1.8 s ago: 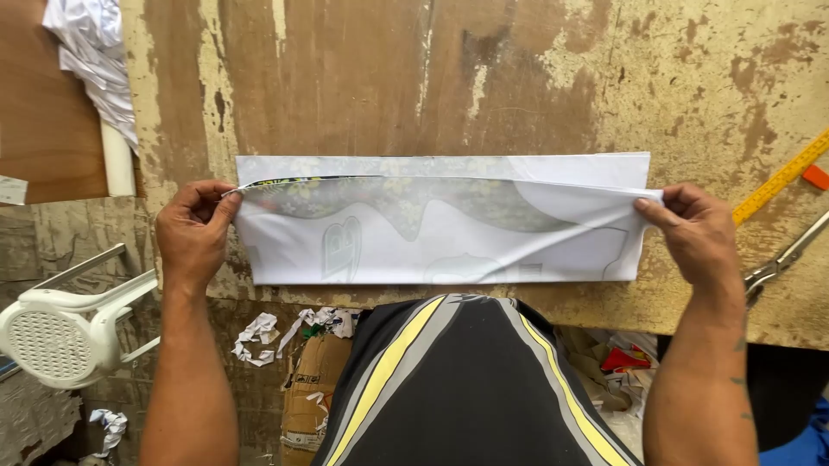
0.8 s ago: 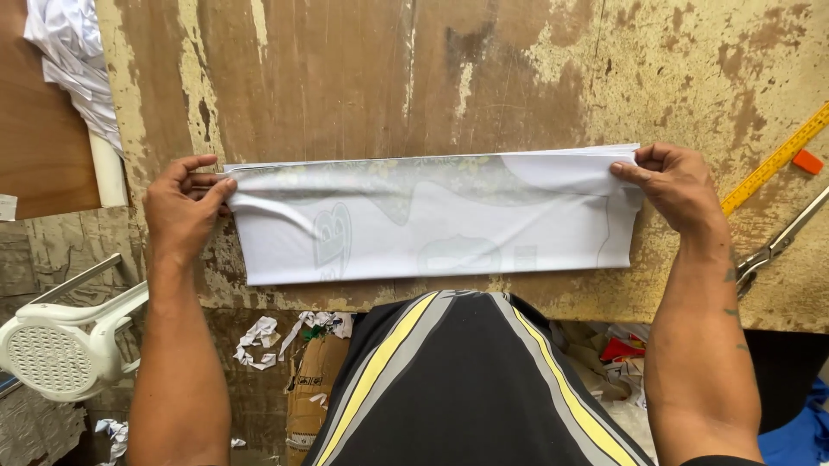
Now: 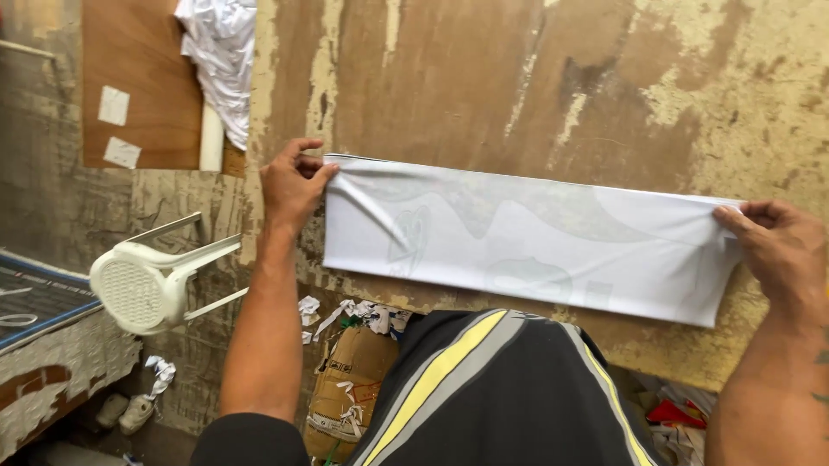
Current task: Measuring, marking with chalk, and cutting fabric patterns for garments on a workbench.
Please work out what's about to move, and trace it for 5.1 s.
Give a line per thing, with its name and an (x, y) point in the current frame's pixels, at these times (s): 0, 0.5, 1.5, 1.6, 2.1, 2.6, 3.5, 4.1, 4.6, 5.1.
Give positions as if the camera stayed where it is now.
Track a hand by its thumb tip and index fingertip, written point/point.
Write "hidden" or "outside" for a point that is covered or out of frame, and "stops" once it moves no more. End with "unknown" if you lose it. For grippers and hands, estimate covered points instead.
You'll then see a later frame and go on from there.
white folded fabric with floral print: (516, 238) (505, 235) (500, 236) (504, 236) (499, 237) (510, 232) (484, 162) (508, 167) stops
yellow ruler: outside outside outside outside outside outside outside (827, 267) (726, 262) (730, 256)
left hand: (336, 166)/(321, 142) (337, 167)/(326, 140) (425, 247)/(413, 199) (427, 253)/(415, 198) (430, 251)/(416, 195) (438, 258)/(420, 193) (491, 268)/(472, 203) (677, 300)/(700, 249) (667, 273)/(692, 217) (669, 273)/(695, 216)
right hand: (718, 208)/(735, 213) (728, 241)/(731, 242) (678, 281)/(685, 281) (698, 260)/(706, 261) (714, 209)/(733, 213) (648, 231)/(674, 215) (792, 268)/outside (709, 317)/(725, 307) outside outside

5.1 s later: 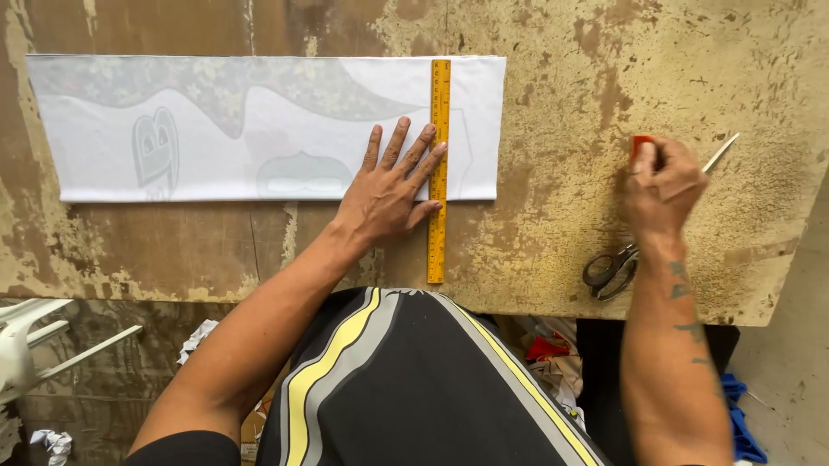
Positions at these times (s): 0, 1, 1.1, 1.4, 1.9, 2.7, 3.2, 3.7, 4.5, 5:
yellow ruler: (438, 171) (436, 173) (438, 173) (445, 173) (448, 129) (446, 123) (444, 116) (438, 129) (435, 129) (438, 177)
orange-red tailor's chalk: (641, 145) (471, 282) (456, 295) (551, 254) (553, 179) (558, 184) (586, 150) (460, 151) hidden hidden
left hand: (442, 207)/(446, 145) (445, 203)/(449, 144) (448, 204)/(452, 147) (425, 237)/(448, 235) (462, 168)/(470, 139) (454, 207)/(459, 170) (454, 207)/(458, 171) (452, 211)/(456, 173) (453, 213)/(459, 177) (430, 253)/(432, 212)
right hand: (656, 145)/(644, 144) (454, 232)/(461, 241) (455, 298)/(461, 297) (539, 257)/(550, 236) (512, 183)/(516, 142) (526, 173)/(528, 153) (564, 143)/(582, 114) (465, 156)/(462, 145) (527, 155)/(505, 149) (509, 202)/(524, 165)

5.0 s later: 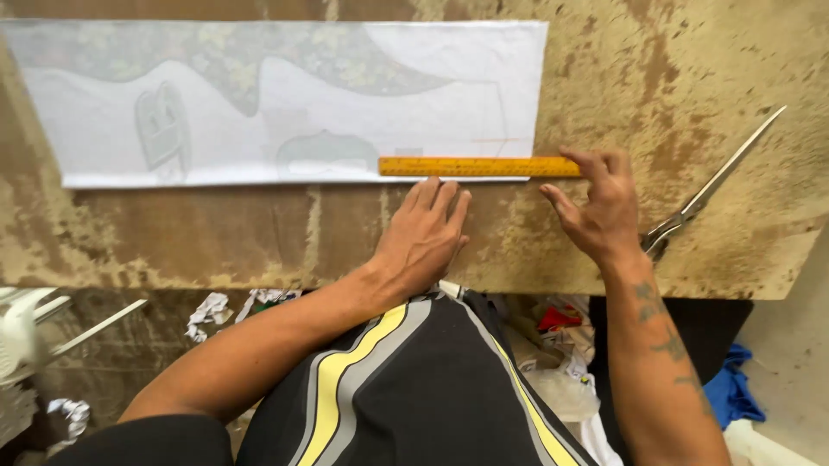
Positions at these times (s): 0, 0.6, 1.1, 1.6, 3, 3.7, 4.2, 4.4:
yellow ruler: (486, 167) (494, 189) (514, 191) (519, 203) (514, 196) stops
orange-red tailor's chalk: hidden hidden hidden (579, 251) (502, 105) (491, 91) (554, 178) (510, 105)
left hand: (462, 240)/(466, 198) (460, 200)/(453, 170) (498, 177)/(490, 140) (513, 180)/(492, 129) (505, 180)/(486, 122) stops
right hand: (546, 186)/(566, 148) (530, 247)/(549, 232) (527, 256)/(547, 246) (627, 211)/(578, 226) (503, 104)/(506, 105) (496, 96)/(500, 97) (560, 190)/(563, 187) (512, 113)/(515, 110)

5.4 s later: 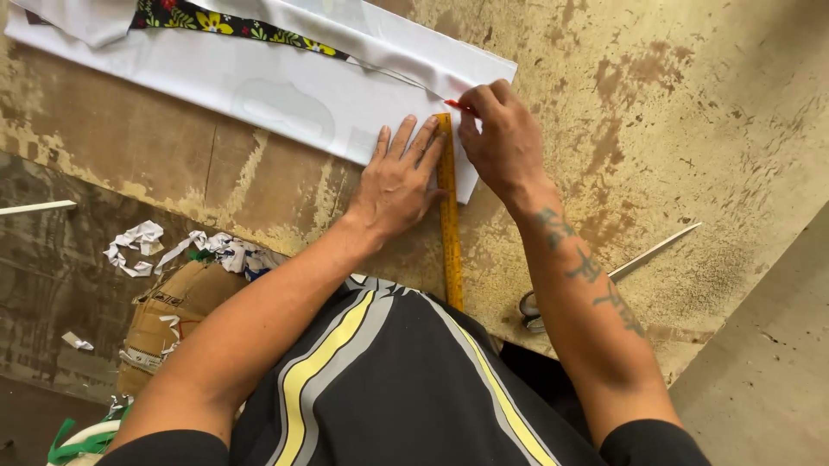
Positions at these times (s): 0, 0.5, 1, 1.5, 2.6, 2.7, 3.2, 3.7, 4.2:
white folded fabric with floral print: (278, 71) (278, 71) (278, 71) (261, 55) (265, 52) stops
yellow ruler: (448, 211) (449, 209) (447, 220) (444, 205) (461, 229) (483, 234) (401, 213) (400, 207) (399, 204)
orange-red tailor's chalk: (456, 105) (447, 111) (484, 249) hidden hidden (483, 285) (411, 284) (382, 325) hidden
left hand: (448, 193)/(444, 131) (447, 191)/(444, 132) (441, 196)/(443, 139) (343, 23)/outside (404, 102)/(410, 97) (415, 98)/(426, 87) (403, 175)/(420, 134) (403, 182)/(429, 139) (401, 195)/(428, 138)
right hand: (461, 108)/(464, 105) (454, 111)/(460, 112) (451, 232)/(472, 231) (432, 255)/(458, 247) (453, 246)/(457, 241) (463, 251)/(465, 246) (384, 260)/(400, 264) (365, 300)/(376, 305) (366, 297)/(371, 304)

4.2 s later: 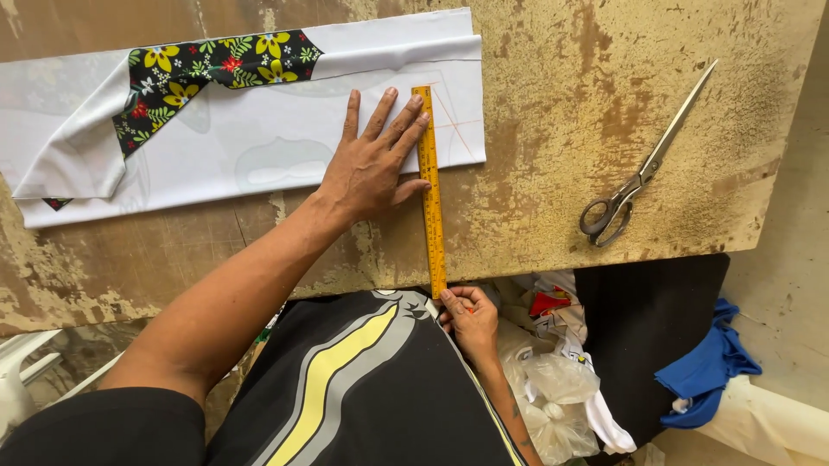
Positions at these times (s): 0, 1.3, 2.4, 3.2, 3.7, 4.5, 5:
white folded fabric with floral print: (253, 116) (253, 116) (253, 116) (234, 123) (297, 172) stops
yellow ruler: (430, 192) (331, 203) (335, 207) (411, 164) (434, 191) (456, 175) (459, 168)
orange-red tailor's chalk: hidden (407, 310) (377, 118) hidden hidden (575, 174) (575, 174)
left hand: (431, 181)/(428, 117) (332, 205)/(318, 127) (336, 200)/(322, 128) (242, 91)/(233, 49) (312, 264)/(294, 228) (376, 213)/(373, 181) (379, 215)/(375, 180)
right hand: (441, 290)/(447, 294) (390, 317)/(395, 325) (385, 124)/(366, 116) (451, 244)/(453, 240) (491, 248)/(479, 209) (530, 179)/(532, 161) (532, 171)/(534, 153)

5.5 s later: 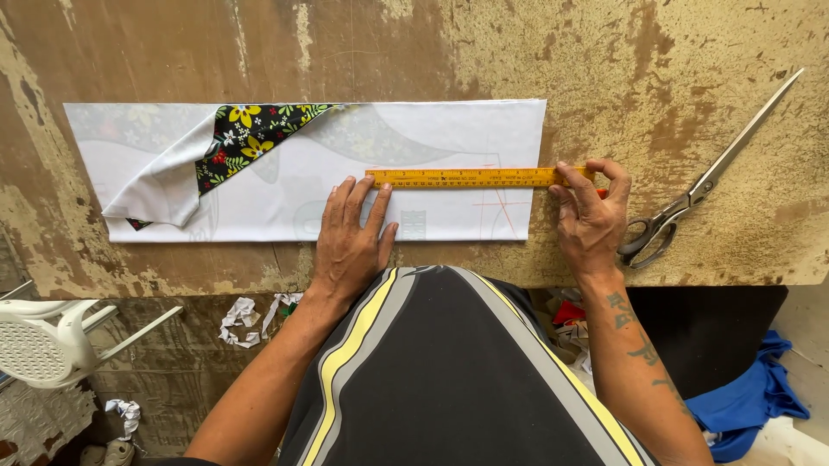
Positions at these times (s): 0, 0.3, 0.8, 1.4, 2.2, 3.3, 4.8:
orange-red tailor's chalk: (602, 194) (598, 195) (594, 196) (595, 196) (594, 204) (386, 162) hidden
right hand: (555, 184)/(558, 167) (552, 184)/(556, 168) (547, 185)/(555, 167) (549, 184)/(555, 166) (564, 177)/(594, 147) (394, 164)/(388, 152) (544, 195)/(556, 161)

